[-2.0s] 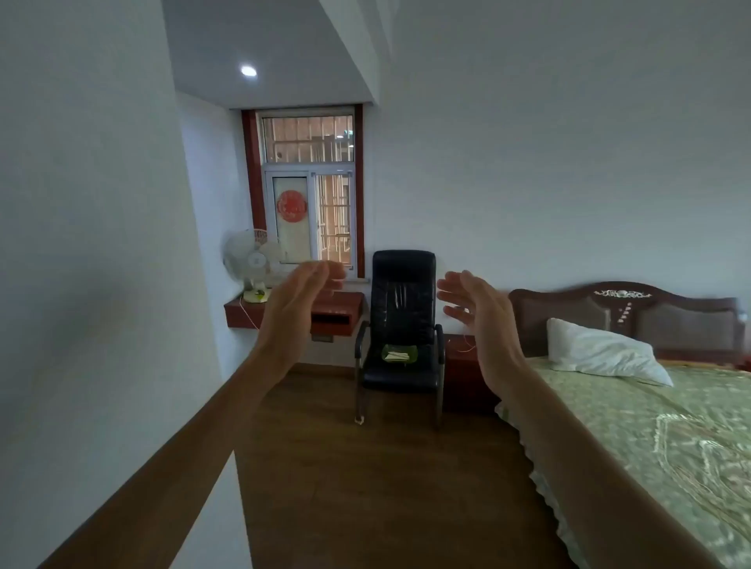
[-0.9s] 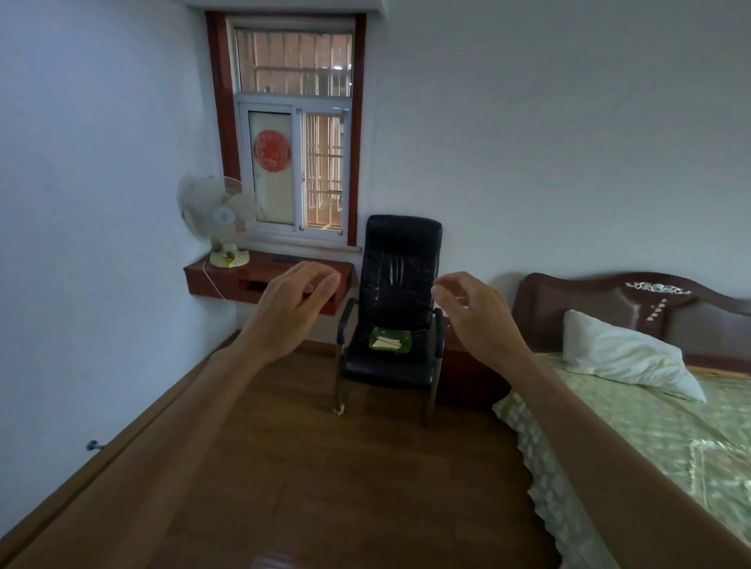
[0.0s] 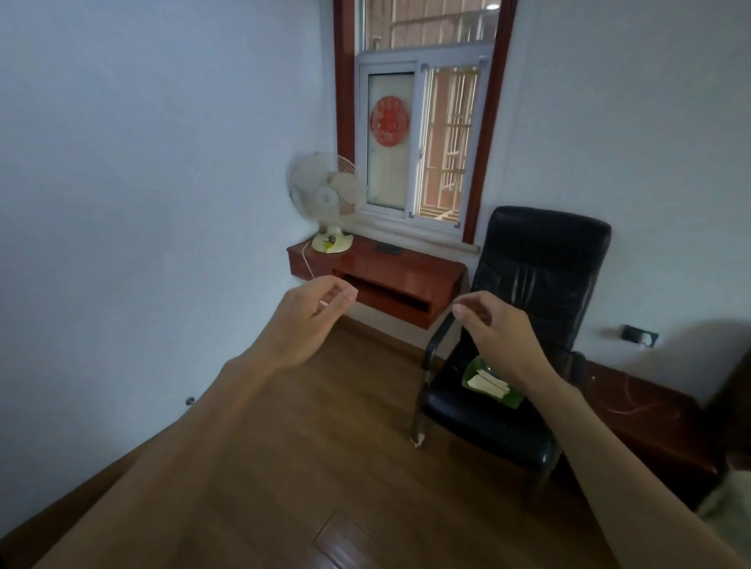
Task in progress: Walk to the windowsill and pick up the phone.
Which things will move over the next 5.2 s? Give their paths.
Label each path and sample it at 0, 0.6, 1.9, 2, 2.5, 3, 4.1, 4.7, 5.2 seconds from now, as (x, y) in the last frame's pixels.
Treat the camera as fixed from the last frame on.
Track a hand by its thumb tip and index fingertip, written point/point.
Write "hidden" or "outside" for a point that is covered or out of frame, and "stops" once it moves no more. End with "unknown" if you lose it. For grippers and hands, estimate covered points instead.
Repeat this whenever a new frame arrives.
black smartphone in blue case: (390, 249) (390, 249) (390, 249) (390, 249) (390, 249) (387, 249) (392, 252) (414, 229) (424, 241)
left hand: (349, 290)/(356, 294) (326, 226)/(330, 231) (343, 193)/(344, 199) (348, 197)/(349, 203) (366, 214)/(365, 219) (375, 239)/(375, 240) (387, 239)/(385, 240) (407, 210)/(416, 219) (421, 213)/(428, 226)
right hand: (454, 305)/(449, 303) (383, 230)/(383, 231) (372, 199)/(373, 201) (375, 202)/(375, 204) (385, 218)/(387, 220) (388, 241)/(396, 239) (389, 247)/(402, 248) (405, 221)/(421, 229) (434, 220)/(429, 224)

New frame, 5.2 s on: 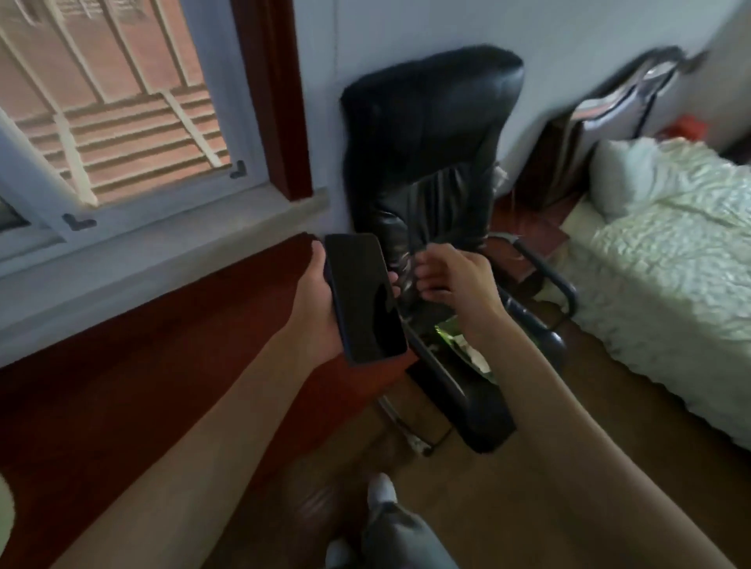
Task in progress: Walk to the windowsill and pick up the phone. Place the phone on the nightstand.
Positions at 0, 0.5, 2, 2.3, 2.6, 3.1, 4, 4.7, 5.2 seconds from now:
black smartphone in blue case: (365, 297) (614, 366) outside outside (689, 171) (598, 180) (561, 219) (538, 228) (540, 228)
left hand: (315, 243)/(379, 263) (610, 292)/(665, 338) outside outside (694, 134)/(701, 144) (590, 159)/(602, 155) (550, 200)/(559, 210) (547, 219)/(538, 221) (545, 222)/(547, 223)
right hand: (428, 251)/(415, 267) outside outside outside outside (646, 146)/(643, 150) (571, 205)/(568, 218) (549, 223)/(548, 227) (551, 223)/(548, 226)

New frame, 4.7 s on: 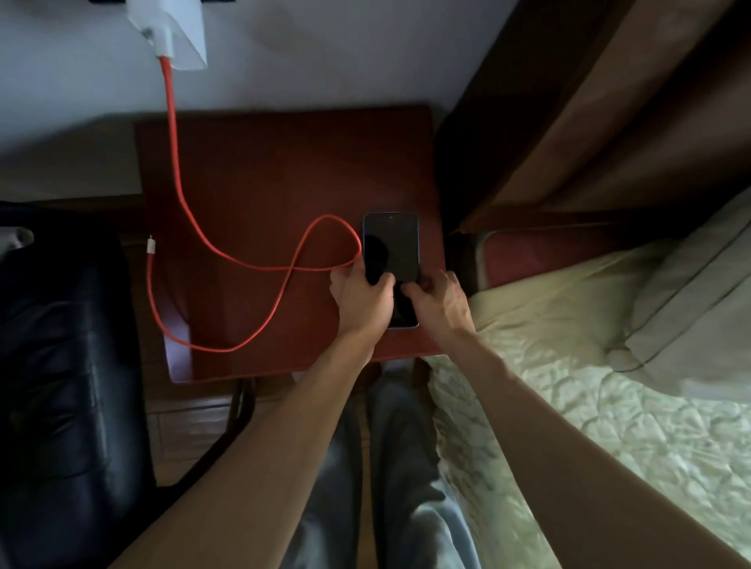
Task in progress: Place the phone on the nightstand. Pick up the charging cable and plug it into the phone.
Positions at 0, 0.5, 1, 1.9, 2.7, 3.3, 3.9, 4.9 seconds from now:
red charging cable: (285, 269) (285, 269) (285, 269) (285, 269) (285, 269) (285, 269) (295, 267) (240, 316)
left hand: (388, 277)/(382, 258) (366, 287)/(378, 288) (228, 318)/(278, 309) unknown
right hand: (406, 284)/(410, 284) (400, 292)/(408, 284) (433, 331)/(425, 269) unknown

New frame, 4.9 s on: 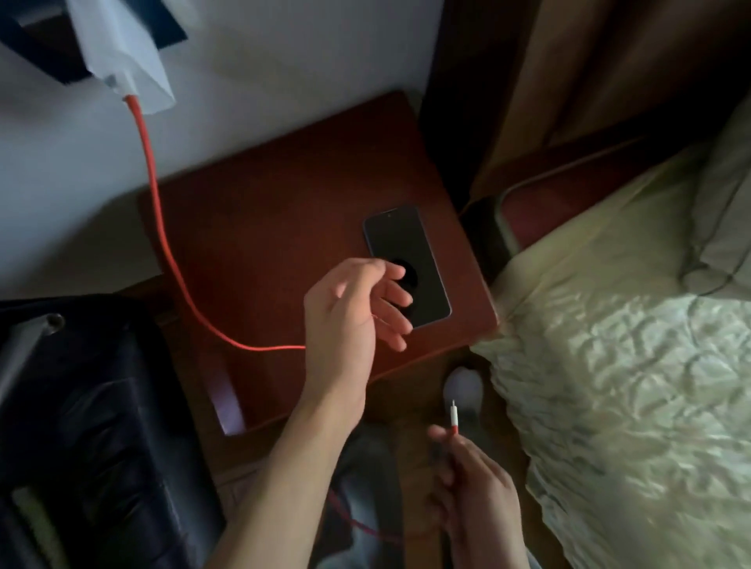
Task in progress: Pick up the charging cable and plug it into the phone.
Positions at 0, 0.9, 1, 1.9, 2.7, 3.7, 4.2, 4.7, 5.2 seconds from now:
black smartphone in blue case: (407, 267) (407, 266) (404, 264) (363, 269) (351, 252) (347, 261) (373, 284) (384, 266) (377, 260)
red charging cable: (276, 348) (239, 363) (233, 365) (260, 363) (256, 357) (253, 354) (259, 351) stops
left hand: (380, 268)/(409, 279) (279, 305)/(282, 305) (273, 306)/(279, 304) (322, 234)/(358, 249) (319, 206)/(373, 228) (320, 234)/(381, 235) (333, 243)/(381, 255) (351, 227)/(380, 242) (343, 231)/(367, 246)
right hand: (451, 433)/(424, 433) (391, 330)/(430, 310) (379, 323)/(423, 307) (449, 288)/(422, 331) (366, 283)/(352, 329) (366, 338)/(364, 350) (369, 326)/(396, 293) (400, 290)/(404, 278) (394, 284)/(402, 260)

